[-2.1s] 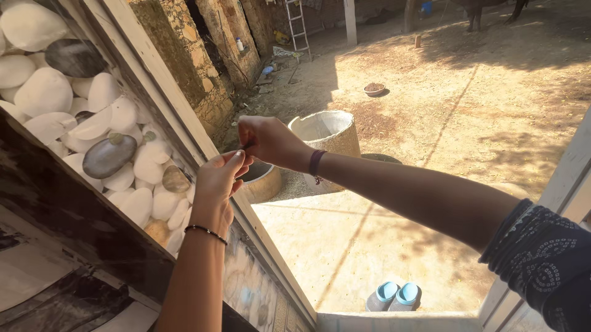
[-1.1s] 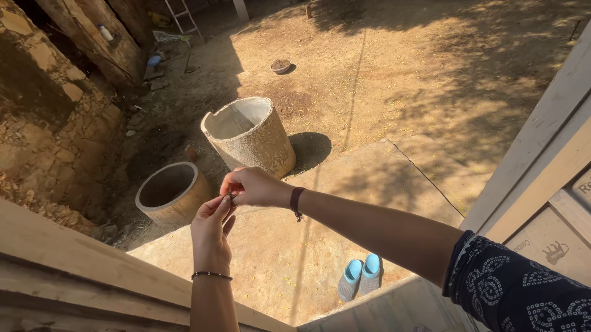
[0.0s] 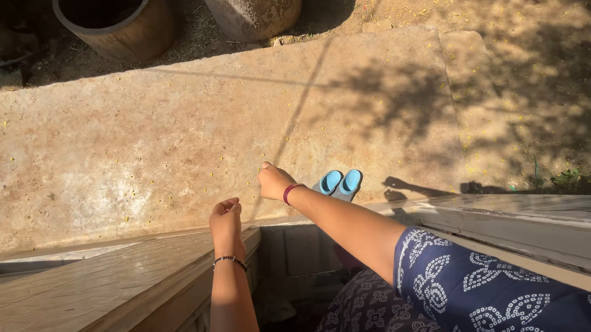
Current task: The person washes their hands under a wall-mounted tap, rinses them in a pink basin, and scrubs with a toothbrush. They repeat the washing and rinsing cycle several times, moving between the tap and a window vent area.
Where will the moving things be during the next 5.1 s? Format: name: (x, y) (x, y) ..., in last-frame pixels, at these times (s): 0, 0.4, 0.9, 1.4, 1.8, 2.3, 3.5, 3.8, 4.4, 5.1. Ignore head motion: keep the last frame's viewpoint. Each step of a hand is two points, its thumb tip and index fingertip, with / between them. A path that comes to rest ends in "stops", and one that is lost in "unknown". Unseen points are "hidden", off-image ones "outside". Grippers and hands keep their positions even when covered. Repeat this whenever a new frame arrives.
left hand: (238, 204)/(238, 199) (241, 204)/(236, 198) (214, 210)/(207, 204) (190, 246)/(183, 240) (158, 300)/(147, 295) (165, 215)/(157, 214) outside outside unknown
right hand: (268, 188)/(265, 187) (263, 194)/(256, 194) (238, 195)/(233, 191) (194, 249)/(203, 239) (169, 288)/(167, 281) (175, 216)/(173, 215) outside outside unknown

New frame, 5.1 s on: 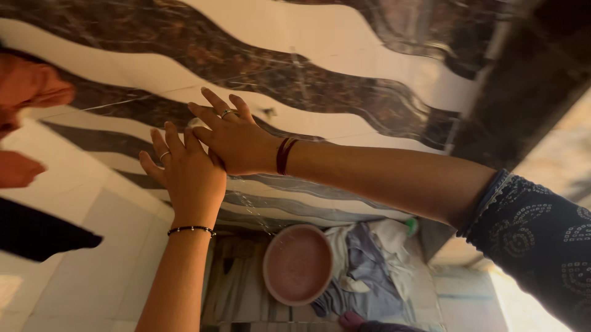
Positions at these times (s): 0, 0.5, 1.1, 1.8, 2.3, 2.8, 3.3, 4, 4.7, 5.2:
left hand: (210, 148)/(189, 132) (38, 187)/(15, 181) outside outside outside outside outside outside outside outside
right hand: (210, 156)/(194, 132) (51, 193)/(21, 177) outside outside outside outside outside outside outside outside

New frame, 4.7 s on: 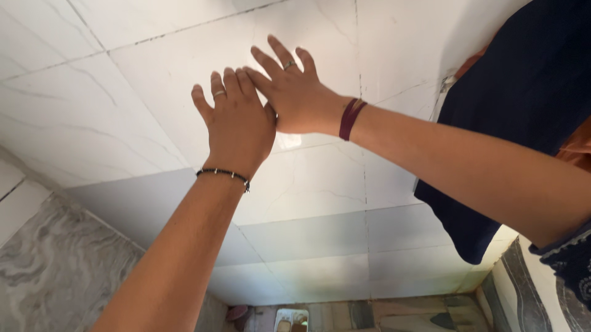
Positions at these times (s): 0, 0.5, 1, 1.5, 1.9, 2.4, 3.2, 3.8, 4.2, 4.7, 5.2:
left hand: (268, 105)/(240, 71) (249, 112)/(219, 79) (223, 73)/(189, 35) outside outside outside outside outside outside unknown
right hand: (272, 116)/(247, 70) (256, 119)/(226, 77) (233, 78)/(199, 31) outside outside outside outside outside outside outside outside

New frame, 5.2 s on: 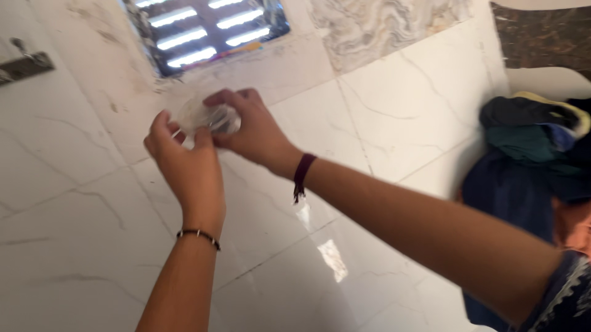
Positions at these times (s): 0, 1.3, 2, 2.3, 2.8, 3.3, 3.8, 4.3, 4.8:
clear round plastic container: (209, 121) (369, 261) outside outside hidden hidden hidden hidden hidden
left hand: (204, 128)/(168, 111) (353, 266)/(342, 253) outside/(464, 328) outside unknown
right hand: (209, 141)/(208, 103) (373, 280)/(372, 244) outside/(511, 326) outside unknown

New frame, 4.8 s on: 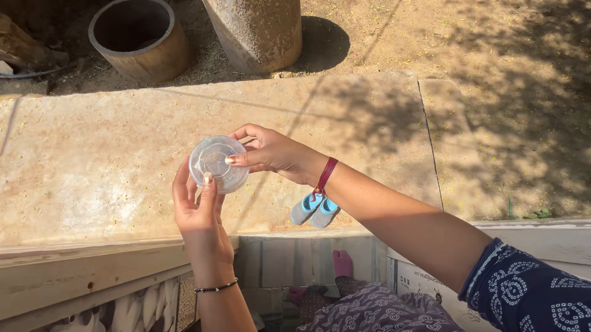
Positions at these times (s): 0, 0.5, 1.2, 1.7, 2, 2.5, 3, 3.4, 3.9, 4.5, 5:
clear round plastic container: (219, 165) (220, 171) (254, 213) (263, 242) (261, 244) (259, 247) (260, 231) (271, 220) (271, 222) (261, 207) hidden
left hand: (210, 178)/(191, 158) (211, 176)/(202, 164) (256, 215)/(242, 209) (271, 243)/(255, 240) (266, 244)/(253, 243) (261, 251)/(249, 246) (261, 236)/(251, 229) (269, 226)/(262, 220) (269, 227)/(264, 221) (267, 219)/(261, 216) (229, 195)/(213, 184)
right hand: (232, 160)/(226, 143) (226, 169)/(226, 155) (255, 215)/(258, 206) (266, 246)/(267, 238) (263, 247)/(264, 239) (267, 249)/(262, 241) (263, 234)/(268, 227) (272, 222)/(277, 214) (280, 225)/(279, 218) (271, 225)/(264, 217) (234, 200)/(218, 186)

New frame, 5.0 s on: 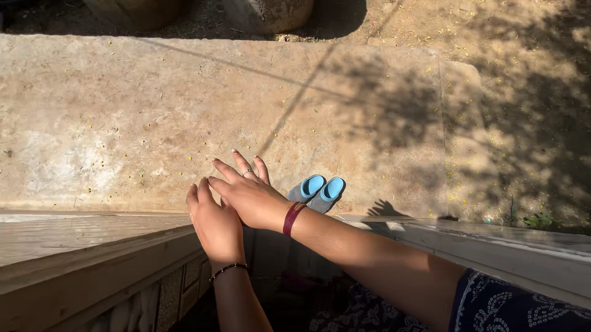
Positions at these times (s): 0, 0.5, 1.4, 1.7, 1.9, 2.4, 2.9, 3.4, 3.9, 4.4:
left hand: (223, 193)/(203, 177) outside unknown
right hand: (230, 203)/(210, 181) outside unknown

